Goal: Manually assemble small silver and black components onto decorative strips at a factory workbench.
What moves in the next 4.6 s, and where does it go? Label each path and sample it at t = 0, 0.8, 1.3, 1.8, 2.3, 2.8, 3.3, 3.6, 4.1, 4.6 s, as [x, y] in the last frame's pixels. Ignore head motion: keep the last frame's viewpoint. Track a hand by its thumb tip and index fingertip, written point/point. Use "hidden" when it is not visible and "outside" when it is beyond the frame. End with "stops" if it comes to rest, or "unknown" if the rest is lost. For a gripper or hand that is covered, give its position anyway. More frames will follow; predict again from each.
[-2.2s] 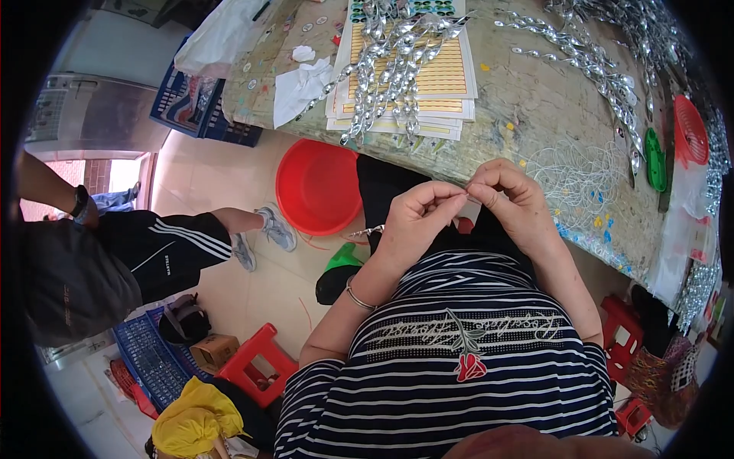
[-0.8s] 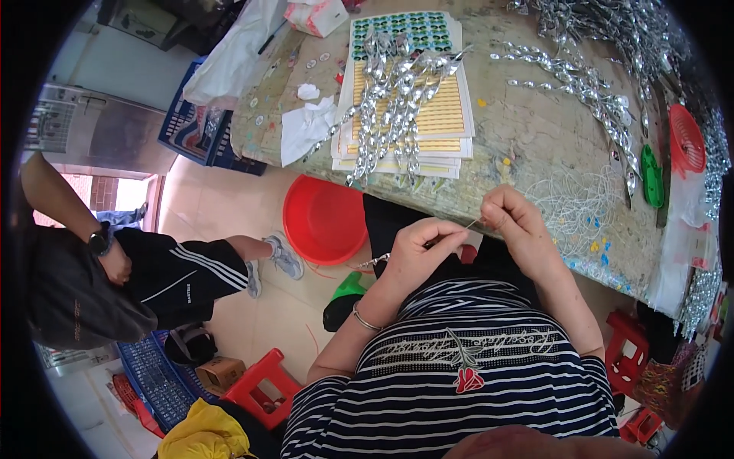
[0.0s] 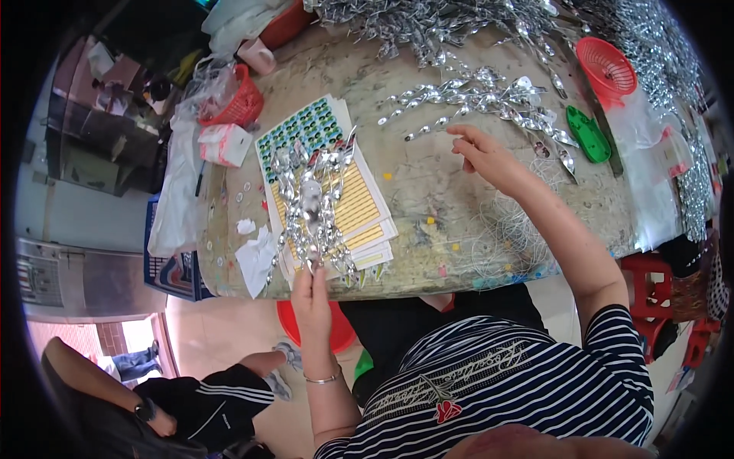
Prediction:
twisted silver strip: [313, 235] [303, 200] hidden hidden hidden hidden hidden hidden hidden hidden
twisted silver strip: [493, 111] [457, 128] [457, 130] [458, 129] [470, 158] [384, 298] [406, 283] [415, 294] [416, 293] [399, 290]
twisted silver strip: [283, 233] [283, 233] [285, 212] [294, 213] hidden hidden hidden hidden hidden hidden
thin white string: hidden hidden hidden hidden hidden hidden hidden hidden [509, 178] [443, 218]
left hand: [320, 274]/[322, 271] [301, 218]/[296, 205] [299, 232]/[273, 212] [304, 226]/[292, 221] [308, 234]/[289, 224] [376, 225]/[388, 218] [405, 289]/[418, 283] [416, 302]/[427, 294] [416, 300]/[426, 288] [402, 296]/[416, 290]
right hand: [456, 142]/[448, 133] [455, 126]/[456, 126] [459, 130]/[458, 128] [458, 128]/[458, 126] [464, 147]/[466, 151] [405, 327]/[397, 320] [508, 193]/[509, 185] [506, 190]/[509, 185] [518, 168]/[515, 171] [446, 211]/[440, 201]

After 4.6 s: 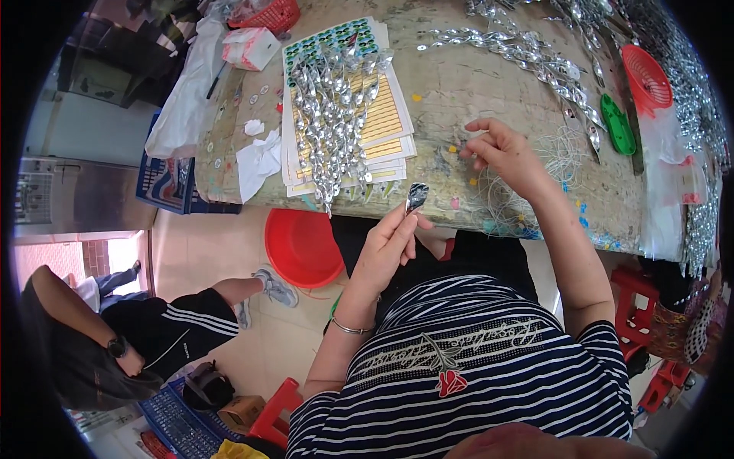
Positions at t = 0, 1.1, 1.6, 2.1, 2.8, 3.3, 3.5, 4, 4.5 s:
twisted silver strip: [411, 207] [411, 209] [404, 197] [403, 200] [403, 203] [403, 202] [409, 203] [415, 212] [374, 242]
thin white string: [468, 149] [467, 123] [441, 181] [426, 188] [422, 190] [422, 186] [418, 188] [419, 196] [417, 211]
left hand: [411, 215]/[426, 215] [410, 219]/[423, 215] [406, 208]/[411, 187] [408, 213]/[410, 190] [409, 217]/[405, 188] [409, 216]/[403, 187] [417, 221]/[409, 186] [421, 234]/[420, 199] [421, 236]/[425, 213]
right hand: [474, 141]/[469, 132] [472, 125]/[469, 117] [449, 179]/[448, 176] [436, 196]/[439, 193] [431, 199]/[436, 194] [433, 194]/[436, 191] [428, 195]/[432, 191] [424, 201]/[429, 192] [418, 210]/[424, 213]

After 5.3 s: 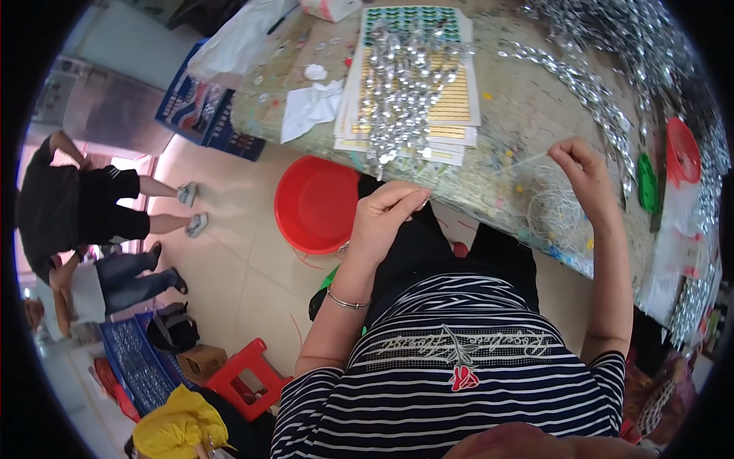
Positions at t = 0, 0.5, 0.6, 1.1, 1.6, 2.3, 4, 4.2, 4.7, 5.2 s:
twisted silver strip: [346, 244] [382, 224] [385, 225] [385, 227] [386, 227] [390, 227] [393, 224] [393, 223] [396, 226] [399, 227]
thin white string: [522, 163] [490, 190] [482, 191] [491, 194] [477, 196] [487, 195] [495, 210] [501, 202] [477, 203] [481, 212]
left hand: [420, 198]/[427, 192] [463, 199]/[472, 193] [470, 201]/[478, 195] [468, 210]/[478, 208] [471, 209]/[481, 206] [474, 208]/[481, 206] [472, 218]/[478, 209] [473, 219]/[477, 215] [472, 212]/[477, 209] [473, 217]/[471, 219]
right hand: [555, 155]/[555, 158] [510, 186]/[512, 188] [499, 192]/[501, 192] [507, 181]/[501, 185] [490, 198]/[483, 192] [498, 192]/[485, 188] [518, 198]/[511, 212] [522, 195]/[512, 208] [484, 226]/[488, 219] [493, 210]/[499, 208]

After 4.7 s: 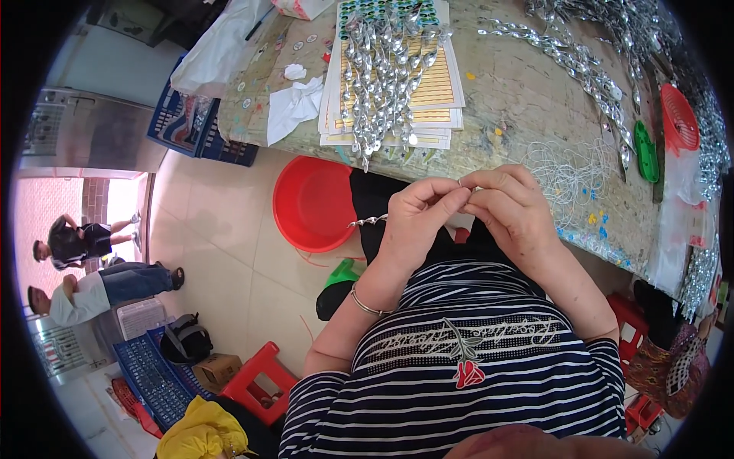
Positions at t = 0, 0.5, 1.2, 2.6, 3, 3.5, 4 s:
twisted silver strip: [383, 217] [386, 217] [379, 234] [378, 242] [378, 247] [414, 206] [359, 66]
thin white string: [464, 185] [470, 193] [461, 201] [472, 208] [477, 225] hidden hidden
left hand: [460, 194]/[465, 191] [462, 199]/[461, 202] [458, 211]/[461, 212] [457, 224]/[463, 217] [454, 247]/[460, 242] [400, 233]/[409, 219] [361, 75]/[354, 57]
right hand: [474, 208]/[476, 200] [482, 191]/[488, 188] [470, 197]/[466, 196] [483, 198]/[478, 200] [552, 137]/[549, 142] [563, 94]/[551, 92] [541, 151]/[531, 140]

